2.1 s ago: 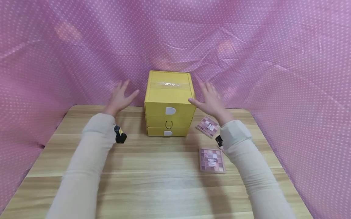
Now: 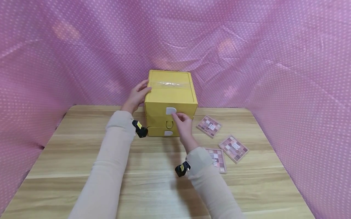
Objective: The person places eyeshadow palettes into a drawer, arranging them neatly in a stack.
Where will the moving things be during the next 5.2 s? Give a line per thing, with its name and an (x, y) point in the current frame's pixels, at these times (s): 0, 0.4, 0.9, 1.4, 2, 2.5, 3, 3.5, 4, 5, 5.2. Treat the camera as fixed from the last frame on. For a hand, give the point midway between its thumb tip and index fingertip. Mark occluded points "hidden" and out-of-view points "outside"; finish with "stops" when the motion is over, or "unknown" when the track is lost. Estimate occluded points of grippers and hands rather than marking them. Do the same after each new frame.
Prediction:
yellow plastic drawer with white handle: (171, 111) (171, 111) (171, 113) (172, 115) (172, 118) (173, 120) (174, 124) (174, 128) stops
right hand: (171, 114) (168, 113) (169, 117) (170, 123) (170, 130) (171, 136) (173, 142) (173, 149) (173, 155) (167, 164) (171, 165)

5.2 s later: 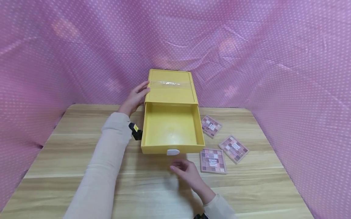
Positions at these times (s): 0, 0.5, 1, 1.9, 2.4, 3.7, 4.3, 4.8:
right hand: (169, 164) (197, 154) (213, 157) (215, 162) (215, 164) (211, 165) (210, 163) (213, 162)

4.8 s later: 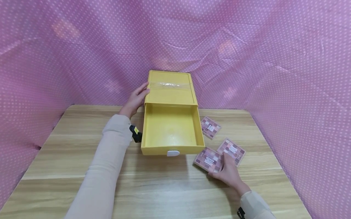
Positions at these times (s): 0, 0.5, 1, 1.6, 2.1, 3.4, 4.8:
pink eyeshadow palette: (209, 161) (217, 151) (224, 137) (226, 118) (220, 110) (174, 123) (162, 134)
right hand: (212, 163) (221, 154) (230, 140) (230, 122) (226, 112) (181, 123) (168, 133)

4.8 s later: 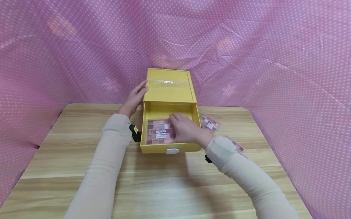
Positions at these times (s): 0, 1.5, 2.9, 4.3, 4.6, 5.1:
right hand: (166, 130) (172, 117) (229, 121) (231, 152) stops

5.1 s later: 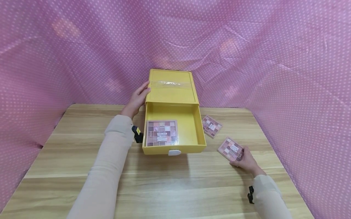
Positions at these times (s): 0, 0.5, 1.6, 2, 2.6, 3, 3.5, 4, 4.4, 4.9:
pink eyeshadow palette: (231, 150) (230, 152) (231, 138) (233, 129) (231, 119) (225, 112) (212, 106) (194, 110) (181, 116) (171, 126)
right hand: (232, 155) (232, 156) (237, 140) (237, 132) (235, 121) (231, 113) (215, 110) (200, 113) (189, 116) (178, 123)

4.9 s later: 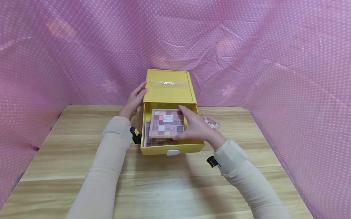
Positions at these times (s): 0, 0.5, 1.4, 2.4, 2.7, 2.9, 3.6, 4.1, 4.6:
pink eyeshadow palette: (167, 124) (163, 130) stops
right hand: (174, 121) (170, 127) (168, 130) (207, 96) (209, 101) (210, 105) (206, 126) (207, 129) (206, 131)

